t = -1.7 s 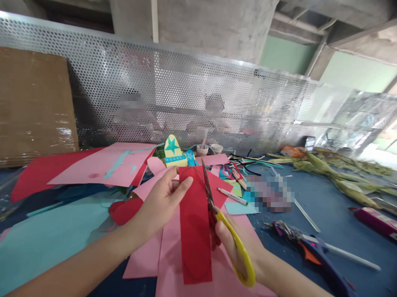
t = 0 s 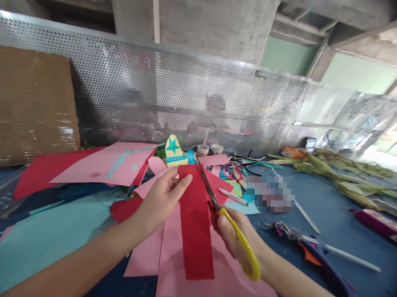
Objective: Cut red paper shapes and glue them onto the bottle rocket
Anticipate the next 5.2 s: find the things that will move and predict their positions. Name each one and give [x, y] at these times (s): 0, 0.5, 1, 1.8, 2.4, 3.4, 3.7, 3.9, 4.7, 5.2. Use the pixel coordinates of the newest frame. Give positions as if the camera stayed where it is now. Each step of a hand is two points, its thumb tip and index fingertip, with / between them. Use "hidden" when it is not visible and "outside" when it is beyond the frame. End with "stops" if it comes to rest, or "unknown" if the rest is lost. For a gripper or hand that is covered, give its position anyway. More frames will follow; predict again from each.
red paper strip: [195, 219] [184, 210] [180, 210] [180, 208] [177, 207] [175, 205] [172, 206] [172, 206] [173, 218] [175, 217]
left hand: [196, 176]/[193, 179] [193, 172]/[185, 180] [192, 171]/[183, 180] [191, 171]/[187, 178] [191, 170]/[187, 177] [190, 169]/[188, 175] [190, 170]/[187, 176] [191, 170]/[189, 176] [196, 178]/[195, 181] [197, 180]/[195, 184]
right hand: [215, 213]/[219, 230] [215, 215]/[219, 233] [215, 214]/[219, 234] [214, 214]/[219, 235] [212, 214]/[218, 236] [212, 213]/[218, 236] [212, 216]/[218, 237] [212, 216]/[218, 235] [215, 223]/[211, 233] [214, 224]/[212, 233]

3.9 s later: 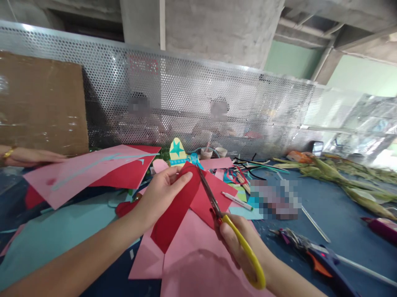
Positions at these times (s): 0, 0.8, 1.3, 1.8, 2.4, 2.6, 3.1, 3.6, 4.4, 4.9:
red paper strip: [177, 208] [178, 220] [180, 219] [181, 219] [181, 220] [180, 219] [179, 215] [175, 212] [160, 206] [157, 204]
scissors with yellow and red handles: [221, 217] [218, 218] [219, 218] [221, 217] [222, 218] [222, 218] [222, 218] [222, 218] [219, 222] [218, 224]
left hand: [196, 173]/[194, 178] [200, 181]/[199, 184] [202, 183]/[200, 187] [204, 183]/[202, 187] [203, 183]/[201, 188] [203, 182]/[202, 186] [204, 182]/[201, 186] [203, 180]/[200, 186] [192, 185]/[189, 190] [189, 187]/[178, 196]
right hand: [217, 219]/[222, 240] [220, 226]/[215, 237] [219, 227]/[217, 237] [220, 224]/[219, 238] [220, 222]/[221, 239] [220, 222]/[222, 239] [221, 220]/[222, 239] [219, 221]/[223, 240] [217, 227]/[224, 245] [215, 228]/[222, 247]

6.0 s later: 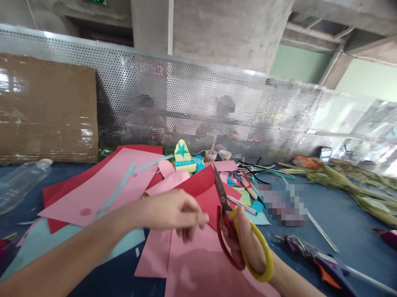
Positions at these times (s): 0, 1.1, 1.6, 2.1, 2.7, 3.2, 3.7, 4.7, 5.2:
red paper strip: [189, 185] [175, 176] [179, 180] [180, 180] [184, 182] [181, 182] [182, 182] [183, 178] [184, 176]
scissors with yellow and red handles: [228, 210] [222, 221] [224, 221] [224, 220] [227, 222] stops
left hand: [214, 210]/[201, 226] [204, 181]/[200, 182] [208, 186]/[203, 187] [208, 187]/[203, 188] [210, 188]/[206, 188] [210, 188]/[206, 189] [210, 188]/[206, 190] [209, 185]/[204, 190] [208, 184]/[203, 190]
right hand: [234, 201]/[223, 234] [223, 231]/[214, 245] [228, 232]/[214, 239] [226, 230]/[212, 239] [235, 231]/[220, 246] [236, 228]/[221, 244] [236, 228]/[216, 239] [234, 226]/[223, 246] [233, 228]/[222, 246]

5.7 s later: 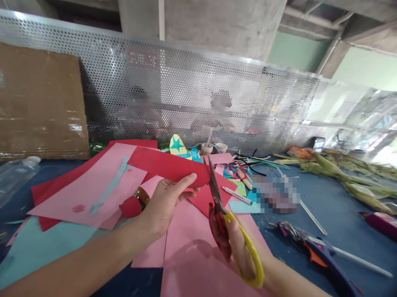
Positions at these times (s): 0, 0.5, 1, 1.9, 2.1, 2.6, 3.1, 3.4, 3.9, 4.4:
red paper strip: [170, 166] [170, 169] [169, 165] [161, 166] [159, 165] [161, 166] [163, 164] [166, 165] [173, 165] [169, 158]
left hand: [201, 175]/[196, 184] [199, 175]/[195, 180] [199, 174]/[194, 179] [198, 175]/[194, 175] [200, 176]/[195, 177] [199, 175]/[195, 178] [196, 174]/[195, 178] [195, 173]/[193, 178] [195, 170]/[193, 175] [194, 170]/[193, 175]

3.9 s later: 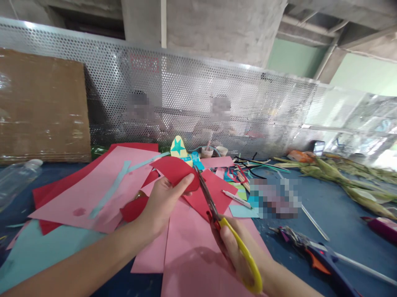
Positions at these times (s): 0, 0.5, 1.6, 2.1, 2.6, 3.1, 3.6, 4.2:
red paper strip: [174, 169] [171, 162] [177, 168] stops
left hand: [196, 174]/[194, 179] [195, 174]/[194, 178] [199, 178]/[198, 183] [198, 177]/[196, 183] [197, 178]/[194, 185] [196, 178]/[191, 185] [199, 180]/[193, 191] [199, 180]/[197, 184]
right hand: [220, 224]/[217, 241] [216, 221]/[218, 242] [216, 223]/[214, 241] [217, 224]/[214, 242] [214, 221]/[215, 242] [212, 222]/[218, 241] [215, 227]/[215, 239] [218, 220]/[216, 241]

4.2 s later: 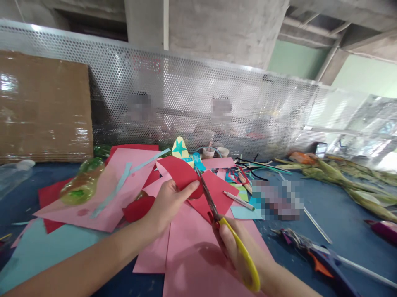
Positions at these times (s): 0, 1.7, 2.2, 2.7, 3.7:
red paper strip: [180, 172] [195, 214] [195, 225] [195, 228] [200, 233]
left hand: [201, 181]/[199, 184] [196, 180]/[197, 187] [204, 181]/[203, 189] [204, 180]/[202, 190] [207, 185]/[206, 191]

